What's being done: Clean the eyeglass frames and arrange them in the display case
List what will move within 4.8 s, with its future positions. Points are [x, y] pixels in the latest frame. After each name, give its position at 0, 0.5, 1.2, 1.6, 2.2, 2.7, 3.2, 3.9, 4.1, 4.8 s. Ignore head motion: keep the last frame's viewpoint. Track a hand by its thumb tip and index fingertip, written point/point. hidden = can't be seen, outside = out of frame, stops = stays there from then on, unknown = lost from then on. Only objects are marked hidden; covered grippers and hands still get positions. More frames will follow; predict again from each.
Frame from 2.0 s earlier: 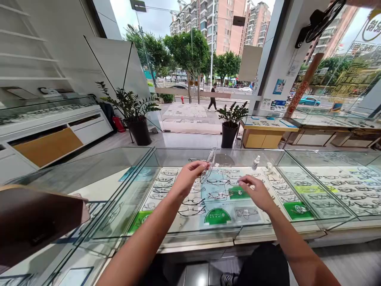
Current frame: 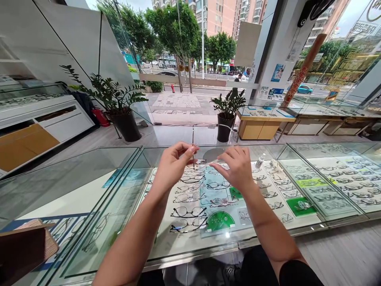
thin clear-rimmed eyeglasses: [206, 157] [221, 164] [304, 203] [315, 211] [326, 221] [256, 166] [212, 157] [209, 155] [206, 156] [204, 160]
small white spray bottle: [260, 162] [260, 162] [260, 162] [263, 158] [265, 158] [209, 159] [192, 152] [184, 152] [180, 153] [193, 157]
left hand: [197, 147]/[195, 152] [219, 159]/[215, 163] [326, 213]/[335, 217] [280, 165]/[273, 156] [276, 164]/[271, 160] [205, 141]/[216, 169] [196, 141]/[196, 159] [177, 133]/[189, 155] [168, 133]/[184, 159] [197, 144]/[191, 162]
right hand: [211, 163]/[218, 162] [222, 176]/[224, 168] [308, 204]/[298, 199] [330, 211]/[317, 205] [338, 220]/[325, 216] [262, 171]/[255, 175] [213, 158]/[209, 164] [208, 154]/[205, 161] [207, 155]/[203, 162] [201, 158]/[200, 167]

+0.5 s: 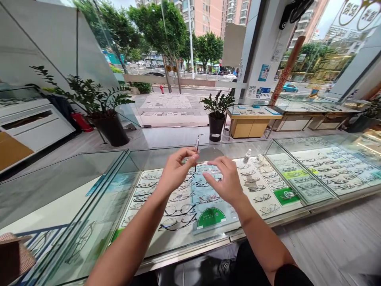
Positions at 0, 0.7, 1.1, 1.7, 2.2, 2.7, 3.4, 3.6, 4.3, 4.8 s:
thin clear-rimmed eyeglasses: [205, 161] [275, 190] [286, 197] [297, 204] [238, 160] [198, 156] [194, 154] [192, 155] [190, 159] [199, 144]
small white spray bottle: [247, 156] [247, 156] [249, 154] [251, 154] [192, 157] [176, 151] [166, 151] [162, 152] [174, 156] [184, 158]
left hand: [201, 156]/[198, 160] [295, 197]/[303, 200] [263, 159]/[257, 151] [260, 158]/[256, 155] [183, 139]/[197, 165] [177, 140]/[180, 158] [156, 133]/[171, 154] [147, 133]/[166, 158] [178, 142]/[175, 161] [196, 153]/[183, 165]
right hand: [205, 172]/[207, 165] [283, 191]/[276, 188] [302, 196]/[293, 193] [308, 203]/[299, 201] [241, 165]/[236, 169] [195, 155]/[192, 161] [189, 151]/[186, 159] [187, 153]/[185, 159] [183, 156]/[182, 165] [197, 143]/[194, 149]

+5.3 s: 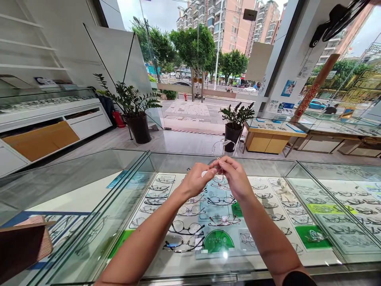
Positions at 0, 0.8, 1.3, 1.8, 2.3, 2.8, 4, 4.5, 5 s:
thin clear-rimmed eyeglasses: [221, 159] [267, 209] [304, 234] [339, 254] [374, 281] outside [233, 182] [212, 160] [217, 160]
small white spray bottle: [204, 174] hidden hidden hidden [138, 197] stops
beige cleaning cloth: [282, 187] [282, 187] [282, 187] [282, 187] [282, 187] [281, 182] [216, 184] [202, 170] [206, 172]
right hand: [219, 161]/[215, 167] [269, 201]/[263, 205] [309, 226]/[300, 230] [348, 248]/[336, 248] outside/[373, 276] outside [234, 186]/[229, 193] [213, 169]/[211, 178] [219, 166]/[215, 174]

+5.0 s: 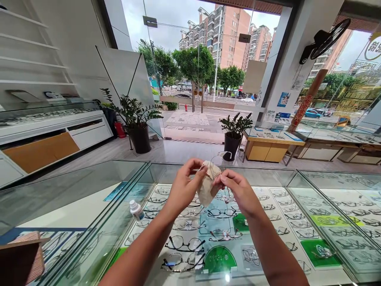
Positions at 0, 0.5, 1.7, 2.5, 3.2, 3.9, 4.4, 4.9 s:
thin clear-rimmed eyeglasses: [218, 170] [215, 175] [213, 174] [210, 175] [212, 171] [214, 175] [214, 172] [224, 168]
beige cleaning cloth: [208, 182] [201, 177] [213, 170] [214, 176] [218, 173] [214, 176] [217, 175] [212, 176]
left hand: [207, 167]/[204, 169] [201, 161]/[197, 166] [214, 172]/[213, 177] [211, 166]/[214, 175] [215, 172]/[212, 173] [214, 171]/[214, 175] [215, 171]/[212, 175] [209, 161]/[217, 164]
right hand: [220, 176]/[217, 185] [216, 177]/[214, 186] [212, 181]/[212, 189] [213, 180]/[212, 188] [212, 180]/[211, 186] [215, 179]/[213, 184] [213, 182]/[212, 186] [229, 168]/[226, 174]

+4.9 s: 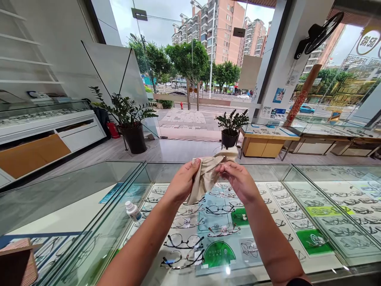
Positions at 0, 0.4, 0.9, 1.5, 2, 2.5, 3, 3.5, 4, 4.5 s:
thin clear-rimmed eyeglasses: [219, 165] [222, 161] [224, 161] [221, 163] [225, 161] [218, 166] [217, 165] [217, 166] [219, 164] [222, 165]
beige cleaning cloth: [207, 174] [213, 184] [218, 179] [212, 191] [215, 182] [207, 186] [206, 184] [213, 189] [210, 189] [213, 186]
left hand: [204, 160]/[213, 162] [213, 169]/[221, 171] [222, 178]/[226, 177] [220, 172]/[221, 179] [219, 172]/[224, 174] [213, 168]/[215, 171] [208, 166]/[212, 173] [214, 174]/[214, 175] [216, 174]/[219, 172] [210, 168]/[212, 178]
right hand: [224, 166]/[221, 172] [225, 163]/[221, 167] [228, 162]/[223, 165] [219, 169]/[214, 172] [225, 166]/[219, 167] [217, 169]/[212, 166] [216, 169]/[214, 169] [218, 167]/[216, 167] [219, 165]/[217, 165] [224, 165]/[222, 165]

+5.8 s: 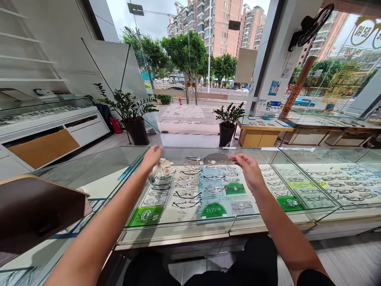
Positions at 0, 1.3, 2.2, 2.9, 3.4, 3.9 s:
thin clear-rimmed eyeglasses: [232, 155] [207, 140] [204, 134] stops
left hand: [165, 146]/[163, 147] [206, 147]/[201, 134] [197, 137]/[192, 125] stops
right hand: [236, 155]/[232, 158] [212, 136]/[212, 143] [213, 138]/[217, 129] stops

